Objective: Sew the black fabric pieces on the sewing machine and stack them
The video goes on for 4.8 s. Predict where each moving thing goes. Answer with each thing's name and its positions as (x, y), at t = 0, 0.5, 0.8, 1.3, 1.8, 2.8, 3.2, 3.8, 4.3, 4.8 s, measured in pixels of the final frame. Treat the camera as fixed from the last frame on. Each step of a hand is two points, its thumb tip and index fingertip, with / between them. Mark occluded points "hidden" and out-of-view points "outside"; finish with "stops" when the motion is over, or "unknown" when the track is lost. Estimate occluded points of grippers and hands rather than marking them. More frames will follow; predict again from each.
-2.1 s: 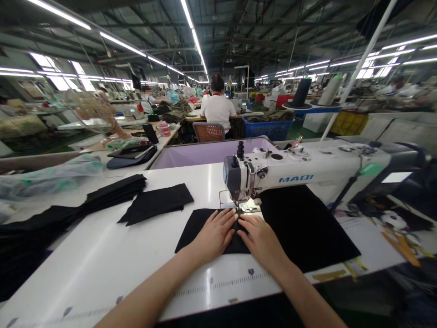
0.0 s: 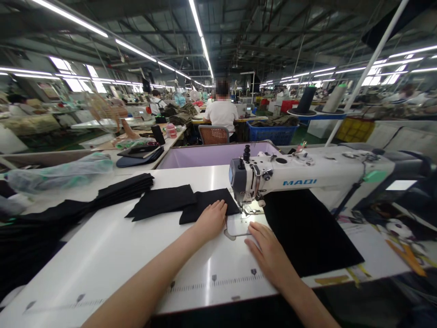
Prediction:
black fabric piece: (208, 206) (216, 222) (224, 237) (219, 237) (218, 231) (217, 218) (216, 203) (215, 198) (214, 218) (217, 236)
right hand: (249, 239)/(246, 228) (250, 239)/(246, 230) (252, 237)/(245, 226) (247, 241)/(242, 230) (245, 236)/(242, 225) (249, 242)/(243, 234) (244, 226)/(241, 224) (246, 233)/(241, 223) (254, 232)/(247, 226) (250, 244)/(245, 236)

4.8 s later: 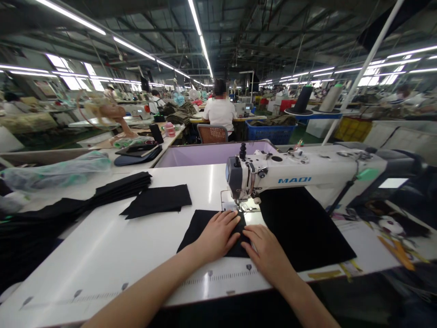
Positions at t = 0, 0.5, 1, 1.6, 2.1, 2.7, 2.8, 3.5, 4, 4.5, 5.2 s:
black fabric piece: (214, 233) (214, 227) (214, 226) (215, 220) (213, 201) (210, 197) (210, 198) (210, 220) (189, 203) (159, 201) (157, 200)
black fabric piece: (303, 227) (303, 227) (303, 227) (303, 227) (303, 227) (303, 227) (303, 227) (303, 227) (303, 227) (305, 227) (292, 241)
left hand: (238, 233)/(240, 218) (237, 228)/(240, 214) (237, 227)/(239, 213) (239, 252)/(245, 240) (236, 224)/(240, 218) (230, 214)/(233, 203) (230, 214)/(228, 199) (232, 236)/(228, 219) (180, 206)/(188, 203) (160, 208)/(164, 200) (235, 248)/(249, 221)
right hand: (246, 241)/(241, 234) (245, 236)/(240, 226) (244, 235)/(240, 225) (250, 247)/(242, 237) (242, 223)/(238, 220) (243, 231)/(239, 219) (243, 231)/(239, 220) (243, 236)/(241, 224) (243, 235)/(241, 225) (277, 235)/(285, 239) (261, 249)/(261, 258)

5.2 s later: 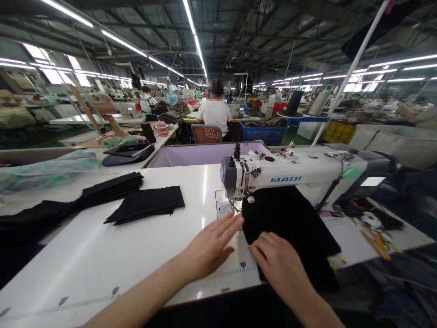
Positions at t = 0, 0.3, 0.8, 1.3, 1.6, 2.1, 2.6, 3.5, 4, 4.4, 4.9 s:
black fabric piece: (283, 239) (245, 260) (219, 233) (218, 235) (219, 235) (218, 240) (219, 241) (207, 230) (207, 230) (208, 226) (206, 205)
left hand: (229, 248)/(243, 221) (205, 284)/(234, 267) (200, 233)/(202, 240) (198, 228)/(196, 235) (198, 229)/(197, 234) (192, 225)/(187, 231) (207, 231)/(219, 218) (228, 229)/(233, 216) (228, 233)/(234, 220) (233, 258)/(240, 245) (228, 226)/(233, 219)
right hand: (254, 247)/(255, 257) (238, 312)/(230, 270) (239, 242)/(244, 217) (242, 235)/(238, 229) (243, 234)/(238, 230) (242, 236)/(238, 234) (241, 237)/(236, 233) (236, 228)/(230, 220) (237, 233)/(232, 225) (244, 251)/(237, 241) (237, 224)/(232, 222)

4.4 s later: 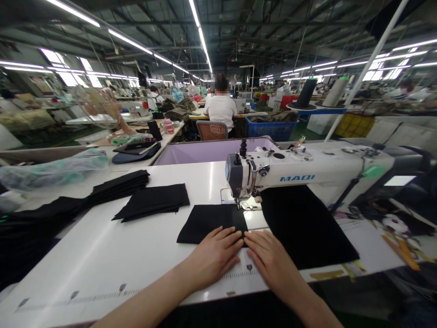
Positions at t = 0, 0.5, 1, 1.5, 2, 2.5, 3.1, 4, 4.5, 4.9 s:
black fabric piece: (213, 224) (211, 202) (209, 196) (197, 210) (217, 228) (215, 235) (213, 228) (214, 222) (212, 203) (210, 197)
left hand: (239, 259)/(246, 245) (234, 225)/(239, 218) (230, 213)/(234, 203) (211, 206)/(216, 206) (214, 236)/(225, 220) (236, 236)/(240, 217) (236, 229)/(238, 212) (237, 253)/(245, 243) (234, 225)/(241, 218) (234, 213)/(238, 208)
right hand: (251, 252)/(243, 241) (243, 224)/(237, 221) (244, 231)/(238, 222) (249, 234)/(244, 227) (257, 230)/(252, 218) (241, 237)/(237, 226) (240, 232)/(236, 220) (250, 251)/(242, 242) (243, 223)/(239, 224) (245, 228)/(239, 223)

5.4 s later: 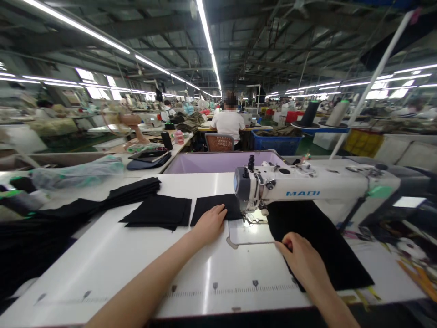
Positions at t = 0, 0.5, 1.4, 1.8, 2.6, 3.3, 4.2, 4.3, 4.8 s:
black fabric piece: (216, 210) (185, 186) (162, 208) stops
black fabric piece: (316, 245) (315, 246) (246, 271) (237, 259) (235, 251) (235, 250) (224, 241) stops
left hand: (223, 221)/(228, 211) (170, 199)/(190, 189) (209, 317)/(235, 281) (211, 250)/(213, 260) (211, 238)/(205, 247) (213, 236)/(215, 224) (242, 237)/(248, 225) stops
right hand: (279, 241)/(285, 248) (286, 237)/(288, 245) (285, 324)/(260, 285) (267, 263)/(259, 249) (260, 253)/(254, 247) (258, 251)/(255, 248) (252, 240)/(245, 232) stops

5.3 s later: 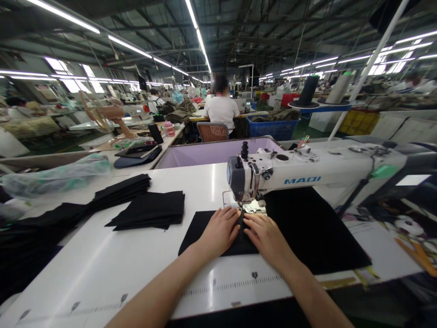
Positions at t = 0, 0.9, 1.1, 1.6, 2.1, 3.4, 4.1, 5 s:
black fabric piece: (218, 233) (216, 232) (216, 231) (214, 214) (212, 198) (225, 231) (219, 243) (218, 234)
left hand: (238, 227)/(243, 215) (238, 236)/(244, 224) (243, 265)/(253, 251) (240, 242)/(246, 231) (237, 219)/(241, 212) (203, 219)/(206, 197) (238, 243)/(239, 225) (239, 234)/(241, 216)
right hand: (247, 229)/(241, 221) (252, 240)/(245, 232) (258, 259)/(250, 249) (252, 239)/(245, 234) (247, 225)/(242, 224) (265, 240)/(259, 229) (251, 244)/(244, 231) (247, 236)/(242, 223)

